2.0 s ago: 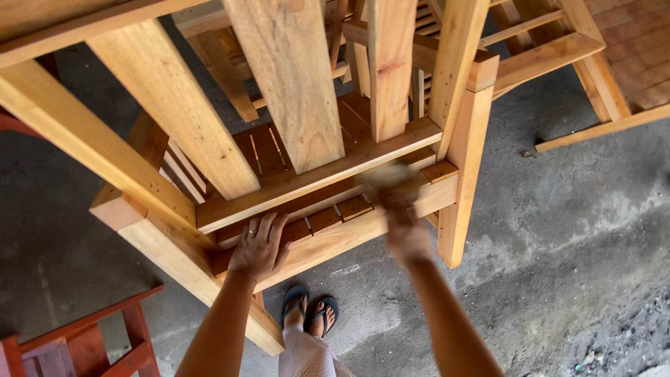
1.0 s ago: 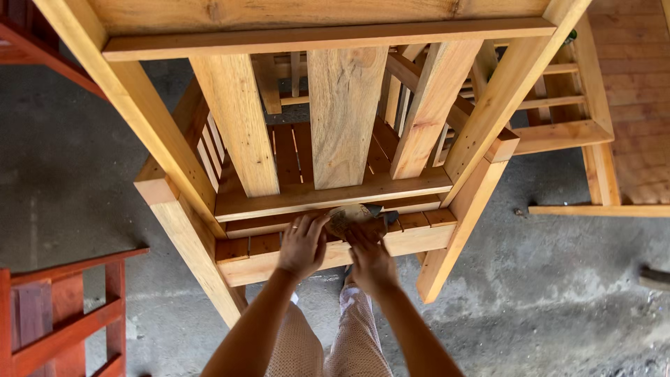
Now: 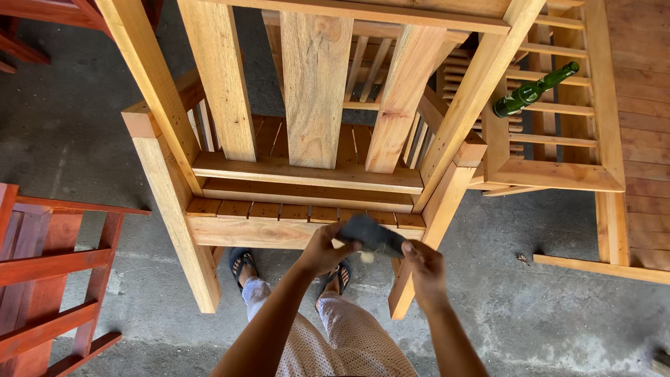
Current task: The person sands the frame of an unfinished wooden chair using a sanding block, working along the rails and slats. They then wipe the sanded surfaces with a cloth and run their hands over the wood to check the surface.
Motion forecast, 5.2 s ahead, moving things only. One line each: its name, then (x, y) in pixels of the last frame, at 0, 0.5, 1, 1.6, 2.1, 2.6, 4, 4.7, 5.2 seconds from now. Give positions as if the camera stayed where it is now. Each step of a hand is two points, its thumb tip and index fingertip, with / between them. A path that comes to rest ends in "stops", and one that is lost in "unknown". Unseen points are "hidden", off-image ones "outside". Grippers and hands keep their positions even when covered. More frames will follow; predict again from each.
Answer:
dark sandpaper pad with tan cloth: (370, 236) (391, 223) (394, 220) (407, 225) (356, 225) (319, 211) (287, 211) (249, 212) (248, 215)
left hand: (361, 252)/(363, 236) (333, 213)/(331, 205) (298, 220)/(297, 209) (322, 228)/(314, 207) (301, 216)/(305, 202) (243, 235)/(242, 212) (199, 247)/(174, 226) (186, 202)/(177, 190) (199, 185)/(198, 191)
right hand: (403, 246)/(394, 245) (387, 229)/(377, 205) (404, 230)/(384, 212) (399, 238)/(390, 216) (356, 242)/(343, 220) (308, 222)/(302, 205) (280, 222)/(269, 210) (227, 226)/(220, 204) (227, 228)/(220, 207)

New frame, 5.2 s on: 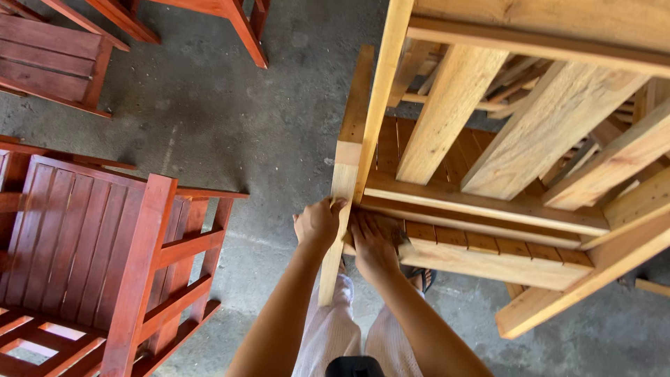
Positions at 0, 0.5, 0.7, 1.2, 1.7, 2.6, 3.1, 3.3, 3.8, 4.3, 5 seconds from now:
dark sandpaper pad with tan cloth: (381, 230) (380, 236) (415, 241) (412, 237) (447, 243) (434, 239) (407, 242) (505, 259) (486, 256) (455, 238) (511, 245)
left hand: (345, 200)/(336, 202) (344, 201)/(337, 205) (344, 201)/(339, 205) (345, 201)/(339, 208) (345, 200)/(336, 211) (345, 201)/(338, 213) (343, 204)/(336, 209) (342, 202)/(336, 208) (346, 228)/(334, 210) (457, 230)/(449, 227) (537, 262)/(540, 255)
right hand: (359, 241)/(353, 219) (370, 239)/(359, 219) (395, 250)/(377, 228) (399, 257)/(381, 237) (438, 263)/(426, 237) (414, 235)/(408, 221) (393, 247)/(386, 244) (472, 240)/(469, 235) (469, 249)/(460, 233) (486, 238)/(475, 232) (565, 273)/(606, 242)

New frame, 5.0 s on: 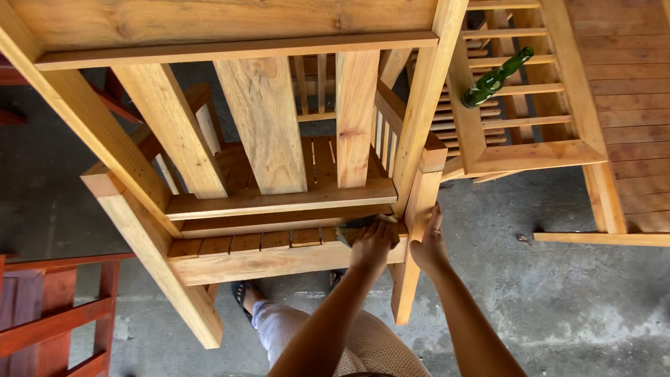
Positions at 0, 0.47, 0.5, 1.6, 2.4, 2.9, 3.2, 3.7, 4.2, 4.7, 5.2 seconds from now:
dark sandpaper pad with tan cloth: (364, 230) (373, 232) (373, 232) (405, 210) (366, 231) (368, 235) (367, 237) (365, 236) (366, 243) (328, 244) (275, 246)
left hand: (388, 240)/(389, 232) (393, 237)/(397, 228) (397, 232)/(398, 227) (404, 222)/(415, 196) (384, 249)/(383, 235) (395, 250)/(400, 232) (393, 247)/(397, 225) (401, 247)/(404, 231) (393, 252)/(396, 235) (352, 255)/(360, 234) (303, 248)/(312, 222)
right hand: (415, 243)/(437, 205) (422, 242)/(433, 204) (424, 241)/(431, 204) (434, 220)/(427, 199) (414, 199)/(424, 185) (411, 201)/(421, 187) (412, 201)/(423, 187) (414, 200)/(426, 186) (414, 200)/(426, 186) (416, 197)/(427, 185) (416, 194)/(428, 183)

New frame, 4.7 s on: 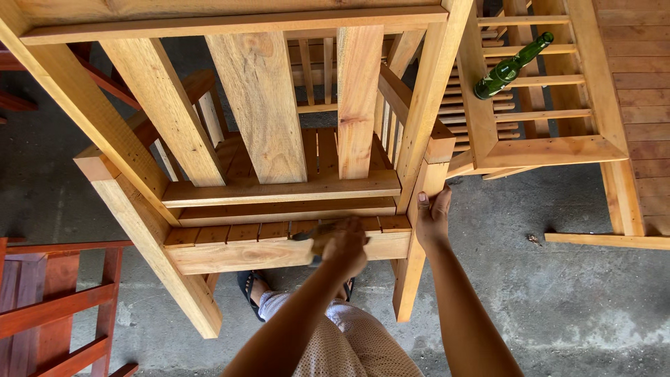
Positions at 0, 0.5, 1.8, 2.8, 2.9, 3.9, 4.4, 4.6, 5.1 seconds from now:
dark sandpaper pad with tan cloth: (329, 239) (274, 240) (355, 225) (305, 219) (302, 217) (372, 225) (321, 226) (359, 221) (299, 225)
left hand: (354, 251)/(362, 229) (304, 242)/(313, 216) (367, 230)/(374, 224) (317, 230)/(321, 214) (314, 226)/(320, 209) (392, 239)/(400, 230) (336, 243)/(348, 230) (374, 234)/(380, 231) (314, 243)/(321, 230)

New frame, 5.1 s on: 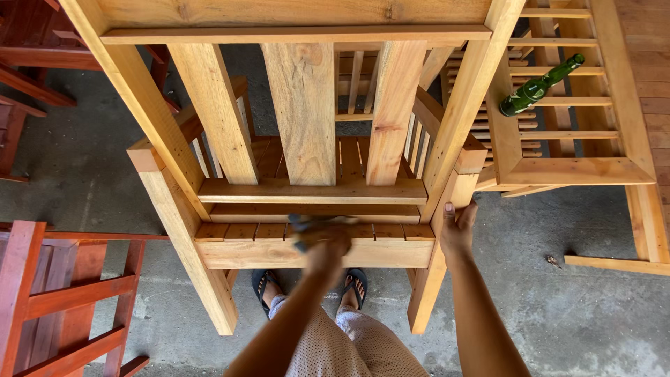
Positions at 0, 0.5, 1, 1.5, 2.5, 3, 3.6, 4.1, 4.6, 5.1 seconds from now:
dark sandpaper pad with tan cloth: (320, 231) (361, 236) (355, 230) (351, 234) (350, 229) (366, 271) (328, 241) (309, 249) (311, 247) (262, 239)
left hand: (334, 250)/(341, 238) (377, 250)/(383, 240) (377, 244)/(379, 238) (374, 247)/(377, 234) (376, 246)/(379, 230) (357, 249)/(363, 249) (262, 247)/(264, 240) (205, 216)/(165, 220) (223, 214)/(204, 198) (224, 213)/(205, 196)
right hand: (447, 201)/(461, 193) (447, 203)/(459, 196) (442, 203)/(457, 195) (441, 205)/(457, 195) (440, 200)/(456, 192) (395, 256)/(385, 247) (318, 257)/(308, 238) (298, 265)/(285, 248) (300, 257)/(285, 251) (249, 256)/(233, 235)

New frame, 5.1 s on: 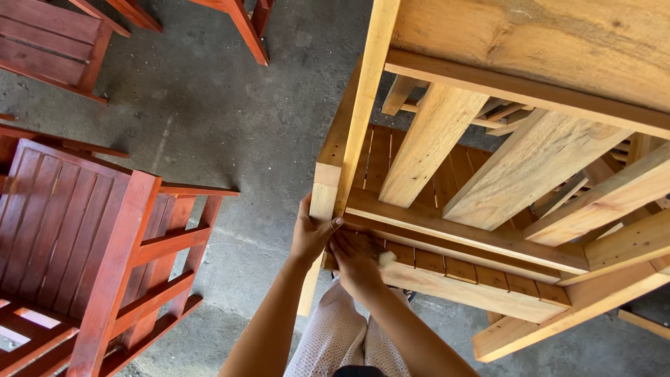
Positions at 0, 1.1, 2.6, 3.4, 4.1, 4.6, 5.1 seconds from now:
dark sandpaper pad with tan cloth: (366, 249) (364, 250) (368, 252) (402, 262) (360, 251) (367, 250) (486, 276)
left hand: (342, 219)/(321, 193) (340, 215)/(320, 188) (340, 221)/(320, 193) (331, 219)/(298, 190) (333, 216)/(311, 198) stops
right hand: (349, 262)/(339, 239) (337, 266)/(332, 236) (350, 256)/(344, 246) (376, 251)/(367, 237) (346, 265)/(334, 244) (349, 268)/(342, 250) (466, 265)/(471, 250)

